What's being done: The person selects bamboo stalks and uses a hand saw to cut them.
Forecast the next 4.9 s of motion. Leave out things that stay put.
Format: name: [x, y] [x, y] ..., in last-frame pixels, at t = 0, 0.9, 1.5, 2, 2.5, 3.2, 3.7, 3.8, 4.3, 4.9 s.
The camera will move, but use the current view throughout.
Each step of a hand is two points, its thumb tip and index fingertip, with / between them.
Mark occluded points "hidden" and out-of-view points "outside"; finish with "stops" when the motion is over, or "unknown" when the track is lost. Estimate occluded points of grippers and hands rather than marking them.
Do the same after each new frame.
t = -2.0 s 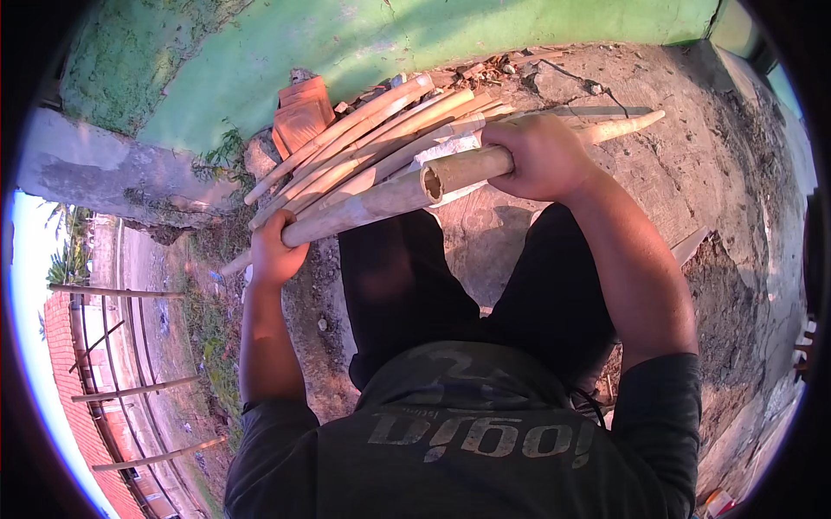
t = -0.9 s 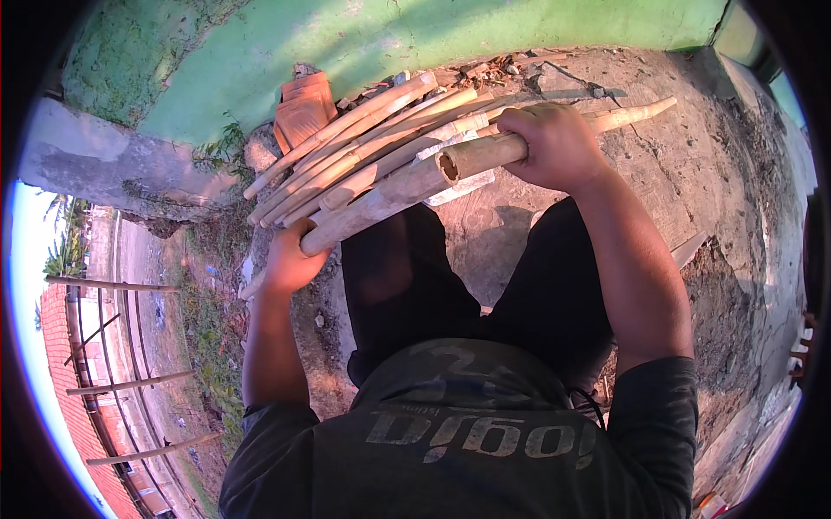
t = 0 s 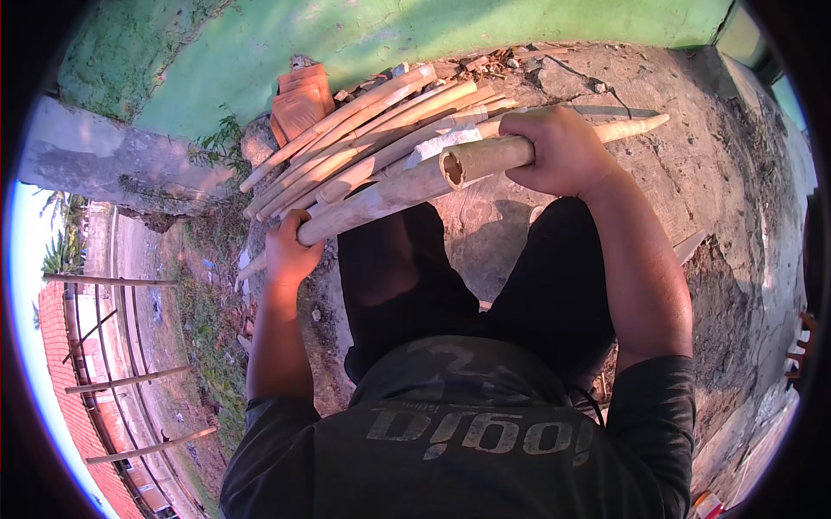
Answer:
shorter bamboo stalk: [340, 218] [338, 204] [351, 205] [321, 163] [266, 85] [314, 145] [353, 144] [357, 144] [366, 154] [347, 174]
longer bamboo stalk: [591, 135] [582, 120] [588, 124] [608, 96] [640, 115] [629, 120] [636, 116] [636, 116] [636, 105] [650, 95]
left hand: [317, 229]/[307, 214] [308, 214]/[298, 196] [332, 216]/[316, 202] [282, 164]/[268, 153] [233, 81]/[204, 92] [281, 155]/[270, 144] [315, 161]/[302, 147] [320, 160]/[306, 147] [341, 167]/[327, 153] [340, 200]/[325, 183]
right hand: [513, 163]/[511, 141] [520, 142]/[524, 117] [523, 143]/[528, 115] [541, 107]/[552, 92] [572, 71]/[577, 40] [556, 110]/[563, 79] [562, 95]/[579, 66] [563, 95]/[580, 66] [563, 90]/[576, 65] [560, 88]/[563, 65]

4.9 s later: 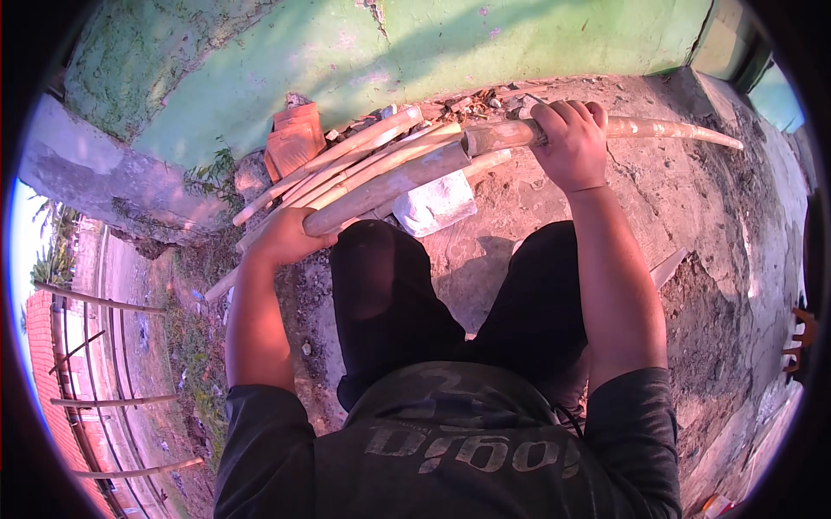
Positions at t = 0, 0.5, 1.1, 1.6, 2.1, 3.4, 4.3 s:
shorter bamboo stalk: [340, 211] [339, 210] [340, 216] [275, 216] [301, 225] [338, 197] hidden
longer bamboo stalk: [617, 127] [593, 148] [591, 161] [599, 168] [582, 177] [581, 178] [626, 189]
left hand: [334, 236]/[319, 219] [334, 225]/[317, 212] [327, 226]/[314, 213] [280, 223]/[267, 227] [303, 233]/[288, 230] [342, 210]/[331, 203] [450, 186]/[441, 160]
right hand: [535, 128]/[537, 107] [521, 145]/[522, 119] [517, 162]/[518, 137] [529, 170]/[528, 150] [523, 177]/[522, 157] [493, 181]/[490, 165] [497, 178]/[493, 165]

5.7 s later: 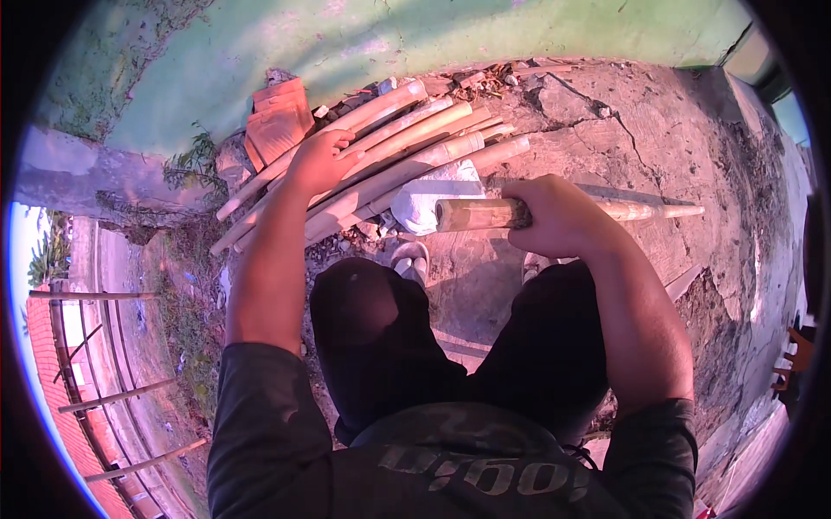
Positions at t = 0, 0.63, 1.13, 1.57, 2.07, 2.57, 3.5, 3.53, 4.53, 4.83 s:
shorter bamboo stalk: [340, 162] [311, 211] stops
longer bamboo stalk: [600, 211] [700, 105] hidden [502, 215] [370, 258] [302, 236] [298, 267] [298, 267] [372, 189] [389, 179]
left hand: [355, 153]/[345, 132] [441, 207]/[424, 173] [412, 217]/[327, 145] [302, 279]/[249, 196] [329, 301]/[303, 274] [287, 284]/[262, 277] [290, 293]/[273, 297] [288, 291]/[270, 296] [406, 200]/[392, 186] [416, 201]/[405, 177]
right hand: [520, 235]/[510, 210] [657, 92]/[675, 65] unknown

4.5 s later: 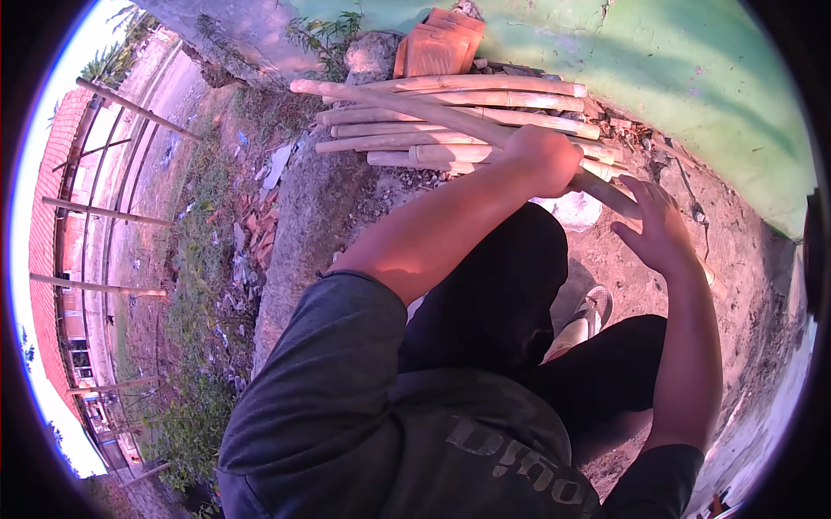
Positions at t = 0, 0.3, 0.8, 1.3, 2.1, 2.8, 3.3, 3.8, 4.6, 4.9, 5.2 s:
shorter bamboo stalk: [441, 139] [441, 139] [441, 139] [441, 139] [459, 122] [550, 74] [591, 120] [613, 151] [637, 179] [620, 155] [583, 117]
longer bamboo stalk: [545, 156] [562, 157] [650, 143] [645, 137] [635, 145] [623, 105] [641, 126] [642, 157] [647, 176] [631, 163] [619, 139]
left hand: [569, 183]/[561, 165] [575, 189]/[574, 165] [429, 147]/[426, 158] [403, 137]/[403, 157] [381, 122]/[387, 131] [489, 25]/[492, 36] [525, 55]/[531, 66] [506, 51]/[520, 64] [497, 50]/[504, 58] [500, 58]/[513, 67] [506, 56]/[519, 66]
right hand: [620, 223]/[627, 179] [620, 218]/[629, 200] [687, 219]/[697, 212] [685, 221]/[694, 212] [681, 215]/[690, 205] [683, 205]/[696, 190] [686, 229]/[695, 217] [671, 220]/[683, 209] [657, 214]/[666, 200] [661, 222]/[671, 206] [664, 223]/[674, 207]

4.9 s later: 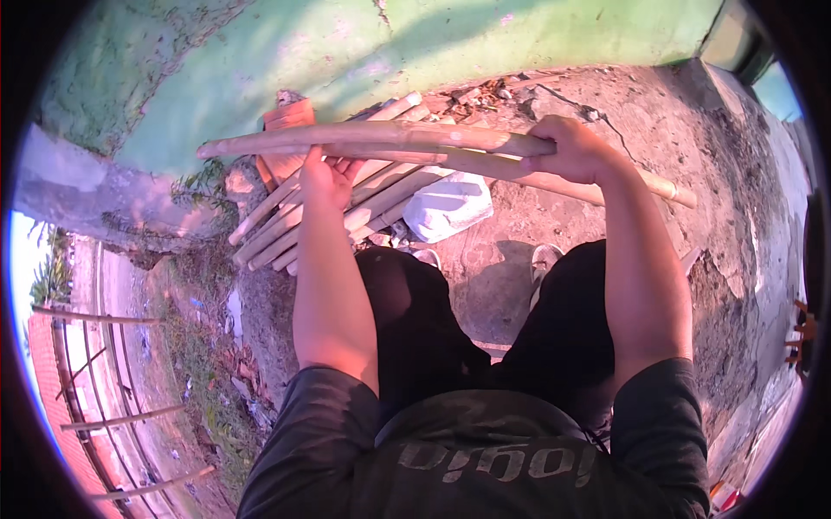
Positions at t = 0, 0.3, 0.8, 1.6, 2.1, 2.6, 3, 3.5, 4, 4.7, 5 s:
shorter bamboo stalk: [422, 154] [395, 145] [406, 142] [411, 143] [409, 143] [412, 148] [427, 149] [428, 150] [425, 148] [414, 146] [413, 147]
longer bamboo stalk: [467, 138] [446, 125] [450, 121] [466, 127] [465, 128] [471, 134] [479, 136] [481, 136] [478, 135] [467, 131] [464, 130]
left hand: [314, 135]/[331, 132] [314, 132]/[334, 129] [319, 128]/[338, 127] [314, 126]/[339, 125] [312, 128]/[336, 126] [304, 131]/[326, 127] [309, 126]/[313, 118] [306, 125]/[318, 123] [305, 128]/[320, 125] [311, 127]/[333, 123] [308, 130]/[332, 124]

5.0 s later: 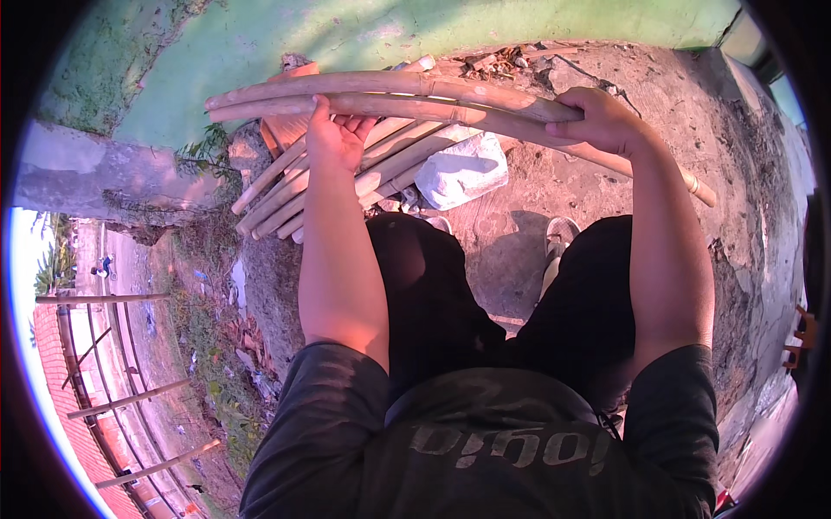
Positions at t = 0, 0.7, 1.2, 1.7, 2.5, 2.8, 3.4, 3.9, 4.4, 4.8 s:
shorter bamboo stalk: [426, 110] [423, 110] [423, 109] [424, 109] [449, 115] [443, 114] [388, 148] [373, 159] stops
longer bamboo stalk: [483, 93] [483, 93] [481, 93] [486, 93] [510, 103] [503, 100] [513, 65] [493, 71] [496, 75] [500, 64]
left hand: [314, 92]/[339, 86] [313, 91]/[340, 87] [315, 91]/[340, 86] [317, 92]/[342, 88] [315, 86]/[331, 87] [307, 92]/[324, 87] [314, 158]/[329, 158] [323, 191]/[327, 202] [330, 200]/[334, 223] [332, 155]/[317, 154]
right hand: [550, 128]/[559, 112] [551, 126]/[560, 113] [551, 125]/[562, 113] [554, 128]/[559, 108] [543, 130]/[549, 111] [537, 126]/[544, 106] [574, 114]/[581, 101] [564, 113]/[569, 101] [564, 116]/[570, 102] [571, 108]/[579, 98]

